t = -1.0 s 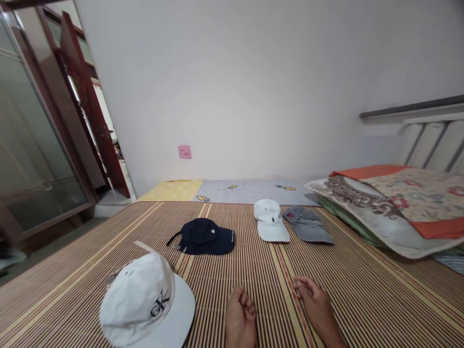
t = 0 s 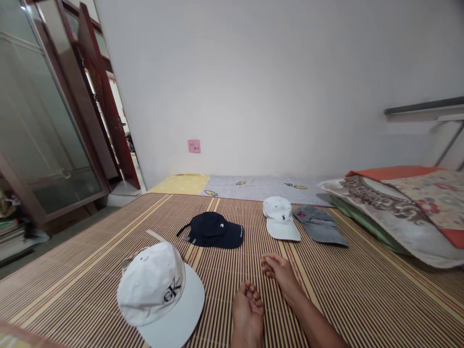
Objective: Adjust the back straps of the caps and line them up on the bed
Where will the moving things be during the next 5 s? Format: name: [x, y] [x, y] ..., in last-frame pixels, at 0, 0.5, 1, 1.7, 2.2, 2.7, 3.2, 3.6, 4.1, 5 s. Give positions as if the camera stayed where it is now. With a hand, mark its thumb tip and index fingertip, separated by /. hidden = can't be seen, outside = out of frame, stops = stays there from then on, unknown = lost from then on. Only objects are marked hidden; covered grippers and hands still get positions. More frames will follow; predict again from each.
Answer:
navy baseball cap: [214, 230] [214, 230] [213, 230] [218, 240] [229, 252] [243, 260] [249, 260] [261, 264] stops
left hand: [246, 282]/[246, 284] [247, 282]/[247, 284] [247, 282]/[247, 284] [247, 282]/[248, 282] [254, 282]/[258, 284] [256, 281]/[260, 285] [263, 286]/[270, 292] [269, 286]/[281, 305] [248, 273]/[254, 285] [249, 275]/[253, 285]
right hand: [263, 256]/[262, 256] [241, 239]/[240, 240] [239, 239]/[238, 241] [246, 260]/[244, 257] [266, 275]/[262, 272] [289, 284]/[284, 290] [287, 284]/[280, 278] [291, 284]/[289, 287] [290, 285]/[291, 290] [287, 290]/[288, 294]

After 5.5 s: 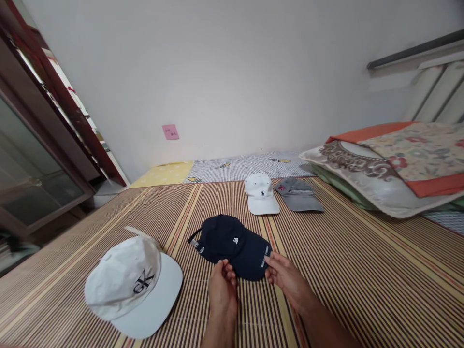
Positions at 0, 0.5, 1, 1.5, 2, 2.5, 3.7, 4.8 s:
navy baseball cap: [231, 245] [234, 245] [240, 230] [225, 248] [233, 243] [238, 249] [257, 277] [258, 271]
left hand: [222, 260]/[226, 262] [224, 259]/[224, 254] [225, 249]/[232, 248] [204, 250]/[216, 241] [228, 252]/[230, 252] [257, 264]/[260, 273] [233, 255]/[231, 252] [234, 269]/[231, 258]
right hand: [261, 256]/[267, 263] [262, 254]/[263, 258] [266, 256]/[264, 260] [259, 277]/[245, 275] [275, 262]/[263, 248] [270, 261]/[258, 253] [273, 252]/[271, 241] [281, 254]/[274, 239]

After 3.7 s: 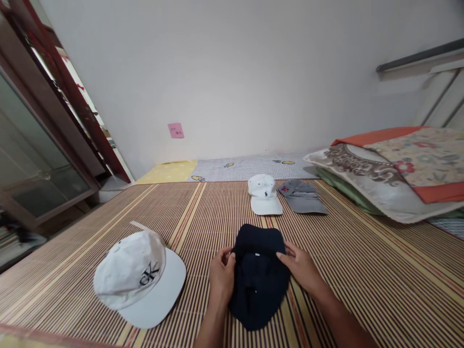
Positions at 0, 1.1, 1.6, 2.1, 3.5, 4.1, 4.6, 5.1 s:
navy baseball cap: [259, 275] [260, 269] [252, 265] [254, 262] [264, 259] [261, 260] stops
left hand: [236, 252]/[234, 250] [236, 266]/[233, 256] [230, 263]/[231, 253] unknown
right hand: [276, 251]/[274, 240] [283, 253]/[277, 239] [264, 265]/[260, 257] [255, 293]/[255, 289] [285, 246]/[286, 246] [279, 258]/[276, 253] [265, 268]/[258, 260] [266, 265]/[273, 276]

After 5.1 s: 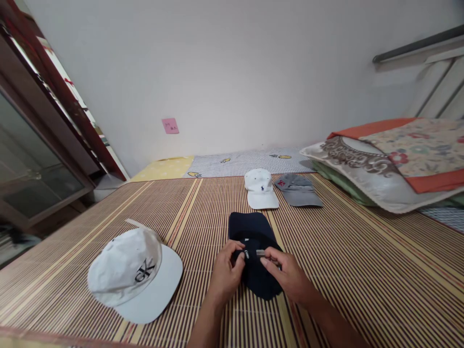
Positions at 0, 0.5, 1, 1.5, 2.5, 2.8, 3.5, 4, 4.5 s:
left hand: [241, 252]/[244, 256] [228, 253]/[231, 232] [235, 248]/[241, 243] unknown
right hand: [261, 258]/[268, 268] [263, 254]/[272, 265] [262, 255]/[270, 265] [254, 272]/[264, 279] [259, 263]/[256, 264] [261, 281]/[254, 269] [271, 251]/[269, 242] [277, 243]/[274, 237] [274, 254]/[268, 239]

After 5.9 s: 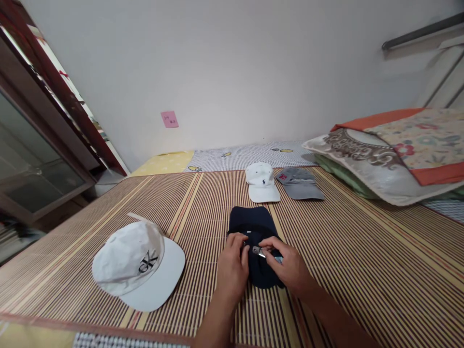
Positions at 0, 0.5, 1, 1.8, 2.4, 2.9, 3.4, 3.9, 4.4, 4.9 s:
left hand: [246, 246]/[252, 243] [253, 256]/[255, 261] [253, 252]/[253, 255] [253, 252]/[250, 252] [257, 256]/[253, 254] [256, 254]/[253, 253] [259, 257]/[255, 257] [261, 256]/[257, 257] [263, 258]/[257, 257] [259, 256]/[252, 255]
right hand: [265, 250]/[258, 248] [263, 252]/[259, 253] [270, 266]/[262, 252] [270, 248]/[264, 226] [264, 254]/[265, 258] [264, 256]/[265, 260] [264, 261]/[264, 266] [264, 261]/[264, 267] [268, 249]/[259, 253] [286, 274]/[286, 275]

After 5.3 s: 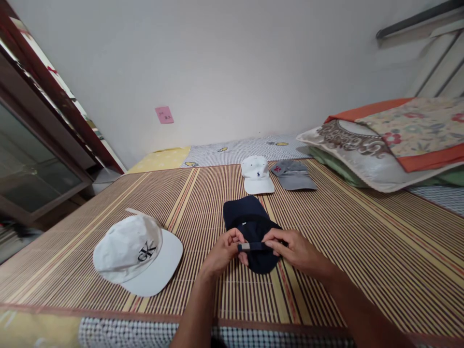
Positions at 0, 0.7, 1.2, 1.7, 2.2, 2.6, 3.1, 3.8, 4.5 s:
left hand: [250, 241]/[243, 243] [243, 236]/[239, 241] [238, 234]/[236, 241] [237, 232]/[233, 239] [238, 232]/[235, 239] [239, 230]/[235, 238] [239, 231]/[241, 234] [239, 228]/[242, 232] [240, 232]/[237, 233]
right hand: [267, 242]/[265, 249] [283, 237]/[270, 235] [284, 240]/[273, 238] [286, 243]/[278, 244] [274, 236]/[275, 242] stops

